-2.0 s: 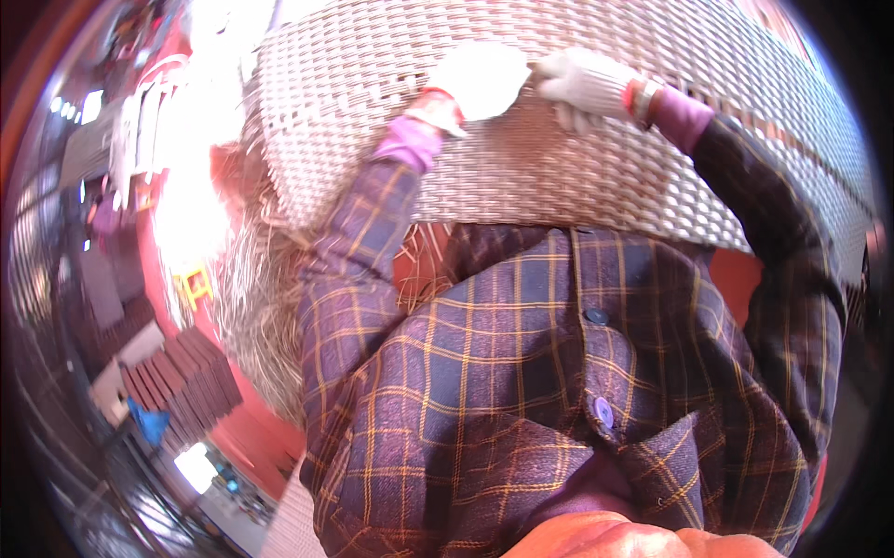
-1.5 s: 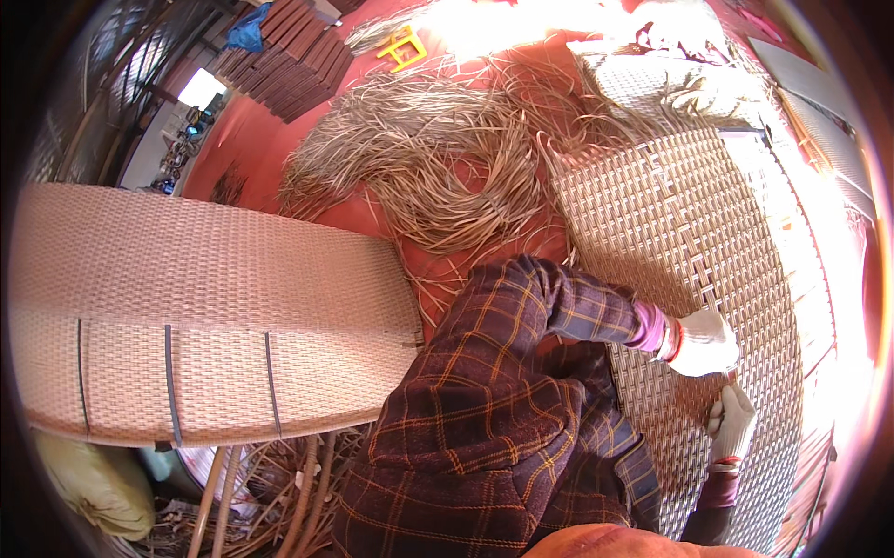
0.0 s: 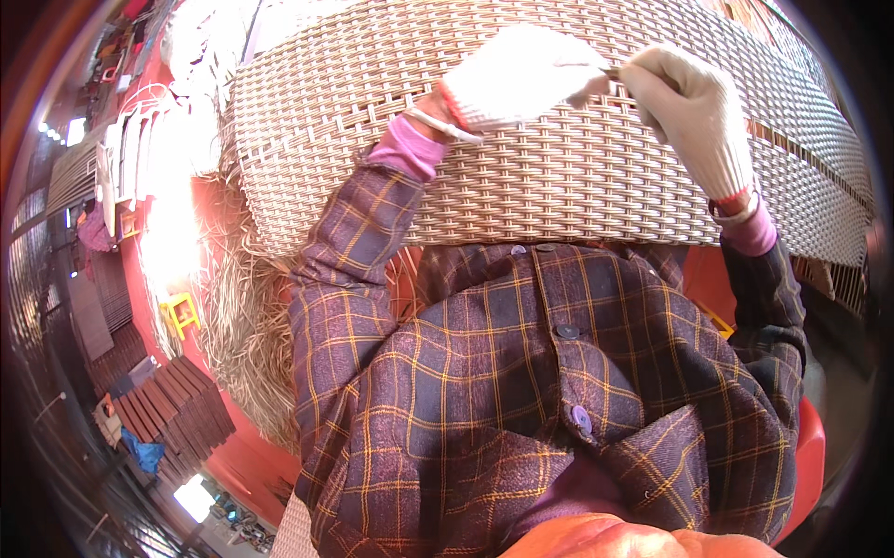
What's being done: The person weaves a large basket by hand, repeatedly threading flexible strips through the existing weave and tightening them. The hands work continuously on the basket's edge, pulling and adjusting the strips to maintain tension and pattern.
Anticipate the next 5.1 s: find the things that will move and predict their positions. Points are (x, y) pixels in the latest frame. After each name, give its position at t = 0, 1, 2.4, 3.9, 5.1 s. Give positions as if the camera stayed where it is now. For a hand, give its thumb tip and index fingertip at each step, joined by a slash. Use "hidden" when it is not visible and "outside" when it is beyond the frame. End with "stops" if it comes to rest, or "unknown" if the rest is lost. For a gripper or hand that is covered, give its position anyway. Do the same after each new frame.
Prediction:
thin brown wicker strip: (612, 73) (547, 87) (568, 80) (633, 90) (568, 87)
left hand: (574, 83)/(591, 78) (534, 93)/(528, 94) (520, 93)/(527, 83) (610, 98)/(625, 89) (549, 100)/(546, 94)
right hand: (630, 72)/(620, 78) (556, 97)/(545, 94) (605, 70)/(605, 85) (659, 106)/(640, 100) (585, 100)/(577, 106)

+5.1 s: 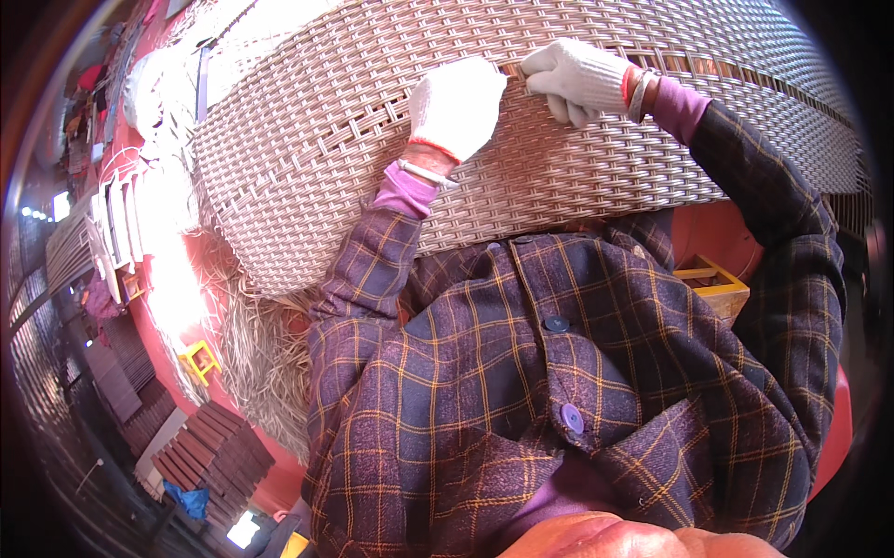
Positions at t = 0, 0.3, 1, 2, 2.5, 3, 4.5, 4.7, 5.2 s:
thin brown wicker strip: (511, 70) (517, 70) (522, 62) (543, 60) (563, 61) (609, 40) (298, 150) (299, 150) (287, 154)
left hand: (494, 89)/(490, 83) (503, 79)/(493, 79) (505, 72)/(498, 67) (507, 79)/(502, 70) (465, 123)/(464, 105) (585, 65)/(581, 40) (322, 165)/(312, 144) (324, 165)/(317, 148) (294, 171)/(290, 153)
right hand: (531, 79)/(526, 87) (530, 71)/(535, 81) (530, 63)/(534, 71) (575, 49)/(576, 49) (665, 61)/(662, 70) (656, 26)/(641, 20) (300, 131)/(297, 126) (303, 128)/(297, 123) (287, 142)/(284, 138)

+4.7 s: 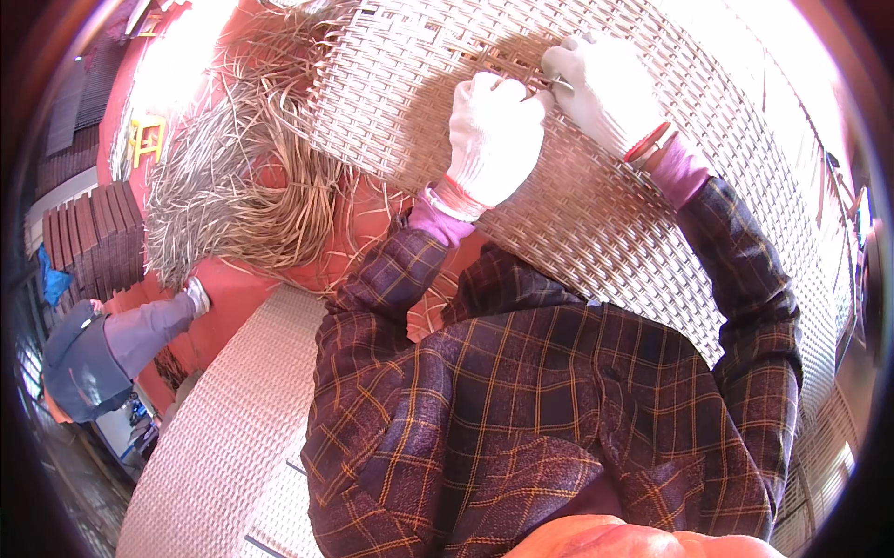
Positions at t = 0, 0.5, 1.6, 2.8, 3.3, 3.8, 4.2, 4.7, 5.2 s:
thin brown wicker strip: (531, 81) (517, 69) (487, 45) (479, 33) (469, 43) (455, 44) (456, 45) (439, 32) (436, 33)
small metal weaving pick: (562, 84) (547, 69) (524, 57) hidden hidden (470, 45) (468, 45) (463, 35) (456, 30)
left hand: (535, 114)/(549, 100) (503, 85)/(517, 70) (458, 44)/(464, 34) (477, 60)/(473, 27) (464, 58)/(465, 42) (453, 67)/(461, 57) (455, 67)/(463, 56) (427, 26)/(432, 6) (419, 41)/(418, 26)
right hand: (558, 75)/(555, 63) (536, 67)/(533, 59) (518, 54)/(524, 52) (491, 45)/(485, 39) (466, 47)/(474, 38) (462, 41)/(465, 26) (466, 36)/(466, 30) (461, 32)/(462, 28) (461, 29)/(461, 24)

